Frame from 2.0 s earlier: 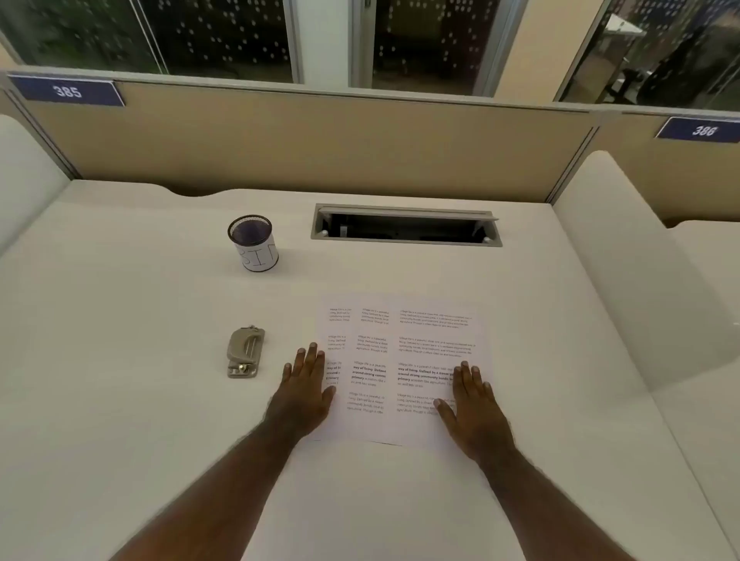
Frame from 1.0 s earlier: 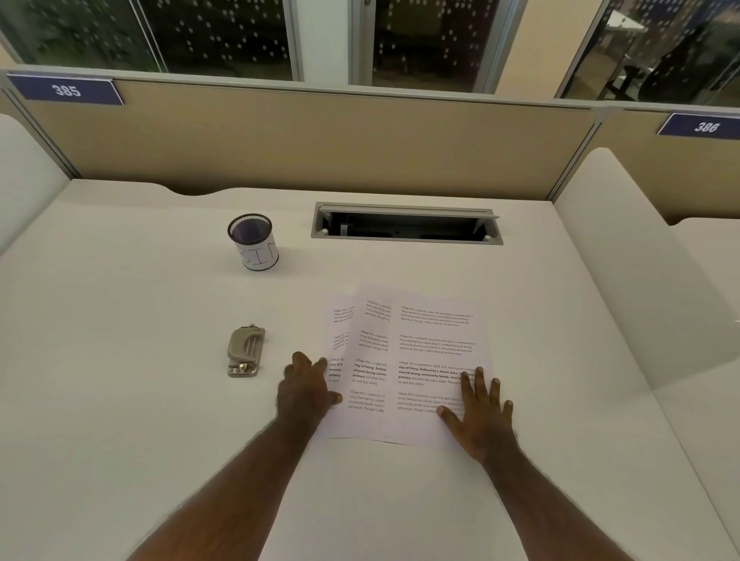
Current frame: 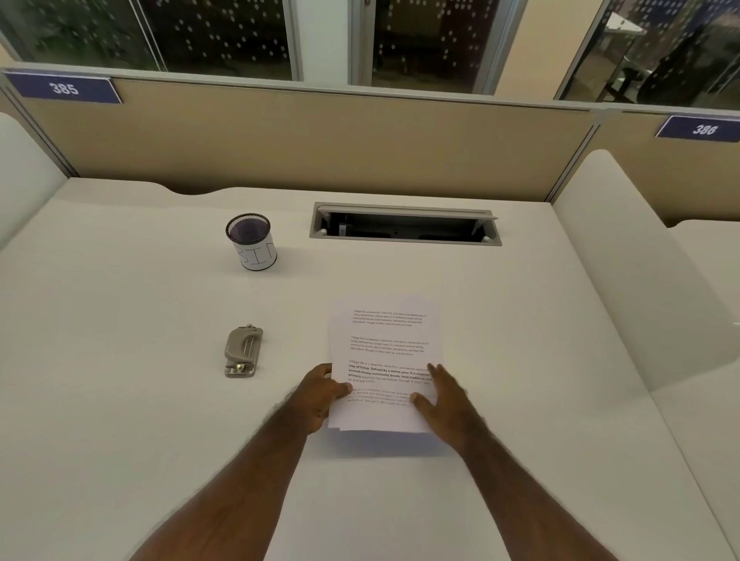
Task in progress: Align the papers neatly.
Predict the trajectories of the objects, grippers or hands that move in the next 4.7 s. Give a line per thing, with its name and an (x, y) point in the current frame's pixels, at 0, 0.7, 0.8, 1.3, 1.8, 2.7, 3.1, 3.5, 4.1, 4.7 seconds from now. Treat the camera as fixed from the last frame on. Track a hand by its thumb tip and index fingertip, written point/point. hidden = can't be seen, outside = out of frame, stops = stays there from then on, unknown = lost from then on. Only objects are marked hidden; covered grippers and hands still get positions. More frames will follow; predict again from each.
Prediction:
stack of printed papers: (385, 363) (390, 331) (396, 313) (401, 323) (391, 320) (395, 322) (392, 336) (395, 315) (397, 321) (391, 324)
left hand: (350, 391)/(349, 374) (357, 332)/(360, 315) (361, 316)/(362, 294) (371, 323)/(369, 301) (360, 317)/(360, 309) (327, 325)/(331, 313) (321, 343)/(327, 333) (341, 350)/(344, 339) (359, 313)/(362, 290) (352, 319)/(353, 313)
right hand: (414, 394)/(432, 365) (437, 350)/(433, 338) (437, 337)/(437, 323) (431, 339)/(433, 326) (432, 340)/(442, 322) (458, 342)/(459, 326) (452, 347)/(453, 336) (433, 351)/(430, 348) (433, 336)/(427, 325) (432, 342)/(439, 319)

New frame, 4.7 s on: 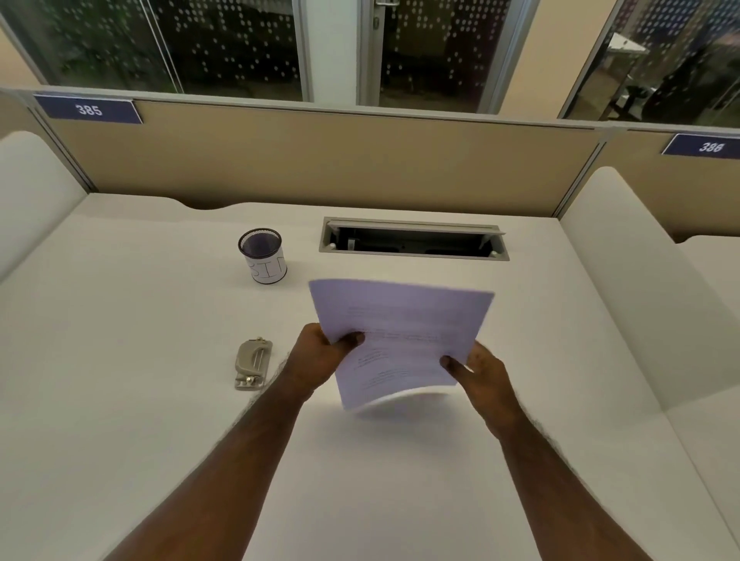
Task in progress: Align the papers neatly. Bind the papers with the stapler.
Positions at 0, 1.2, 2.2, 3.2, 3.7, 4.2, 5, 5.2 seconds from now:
stack of printed papers: (400, 339) (393, 355) (404, 373) (393, 376) stops
metal hole punch (stapler): (252, 363) (252, 363) (252, 363) (318, 353) (328, 355) (330, 357) (336, 361) (337, 361)
left hand: (362, 333)/(363, 327) (319, 361)/(322, 355) (294, 371)/(293, 385) (313, 354)/(307, 365) (325, 356)/(315, 368) (328, 356)/(321, 367) (338, 365)/(334, 363) (338, 367)/(332, 365)
right hand: (442, 357)/(448, 334) (459, 364)/(458, 354) (442, 383)/(437, 379) (431, 388)/(426, 383) stops

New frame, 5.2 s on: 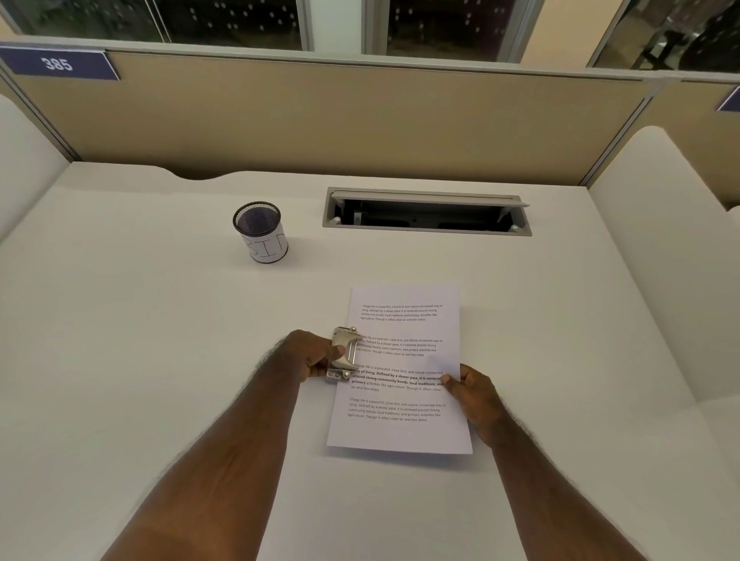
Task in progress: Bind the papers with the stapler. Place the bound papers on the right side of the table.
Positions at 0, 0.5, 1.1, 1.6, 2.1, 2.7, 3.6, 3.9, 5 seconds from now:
stack of printed papers: (401, 365) (403, 367) (408, 367) (429, 355) (466, 304) (477, 310) (514, 316) (511, 319) (511, 313)
metal hole punch (stapler): (343, 353) (343, 353) (281, 344) (271, 350) stops
left hand: (344, 355)/(339, 354) (347, 351)/(339, 345) (277, 338)/(271, 347) (258, 338)/(248, 335) (404, 305)/(408, 297) (416, 310)/(423, 301) (466, 304)/(477, 299) (464, 302)/(461, 294) (332, 333)/(334, 316)
right hand: (442, 378)/(436, 373) (443, 378)/(437, 373) (446, 380)/(442, 375) (468, 371)/(463, 361) (519, 332)/(511, 319) (518, 338)/(516, 329) (568, 328)/(561, 321) (565, 327)/(558, 321) (419, 333)/(414, 319)

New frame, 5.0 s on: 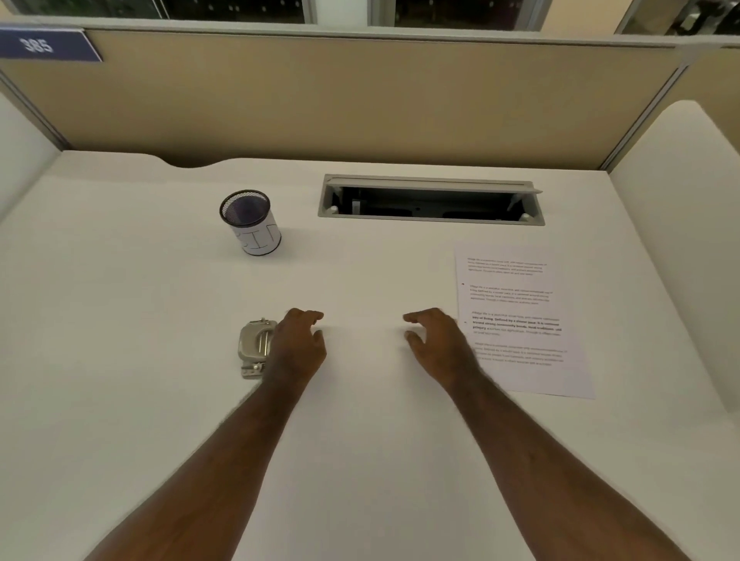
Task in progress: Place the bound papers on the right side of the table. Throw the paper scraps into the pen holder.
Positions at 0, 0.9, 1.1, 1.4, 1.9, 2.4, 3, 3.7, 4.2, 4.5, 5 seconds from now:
left hand: (317, 335)/(320, 316) (319, 377)/(321, 379) (316, 373)/(320, 378) (314, 377)/(316, 383) (299, 342)/(303, 350) (225, 235)/(229, 245) (228, 209)/(229, 204) (223, 190)/(224, 201) (224, 304)/(213, 280) (226, 314)/(216, 292) (226, 314)/(216, 291)
right hand: (410, 335)/(405, 320) (339, 338)/(342, 336) (340, 335)/(344, 337) (346, 336)/(341, 332) (353, 312)/(355, 326) (293, 244)/(299, 261) (251, 207)/(247, 209) (251, 197)/(246, 197) (361, 330)/(360, 321) (338, 345)/(342, 339) (351, 342)/(346, 350)

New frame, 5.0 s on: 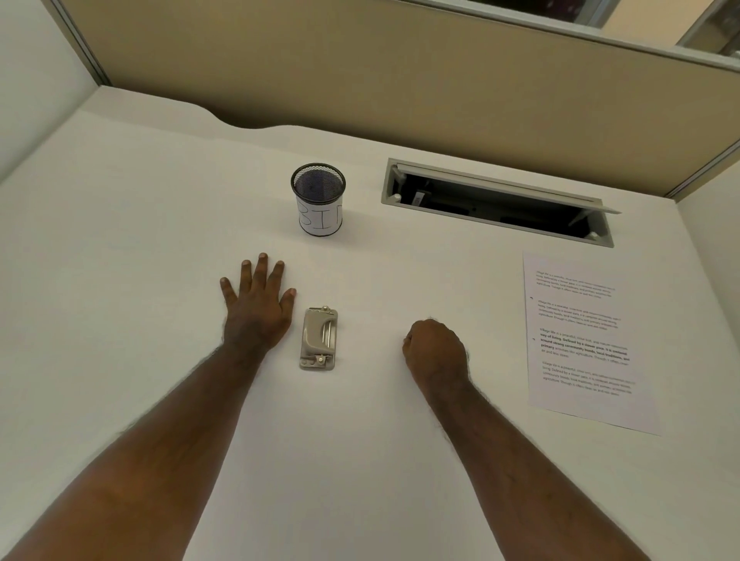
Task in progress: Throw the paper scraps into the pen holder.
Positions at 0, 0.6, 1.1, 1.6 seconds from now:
right hand: (424, 341)/(417, 349) (409, 240)/(402, 252) (331, 172)/(324, 180) (324, 176)/(315, 178)

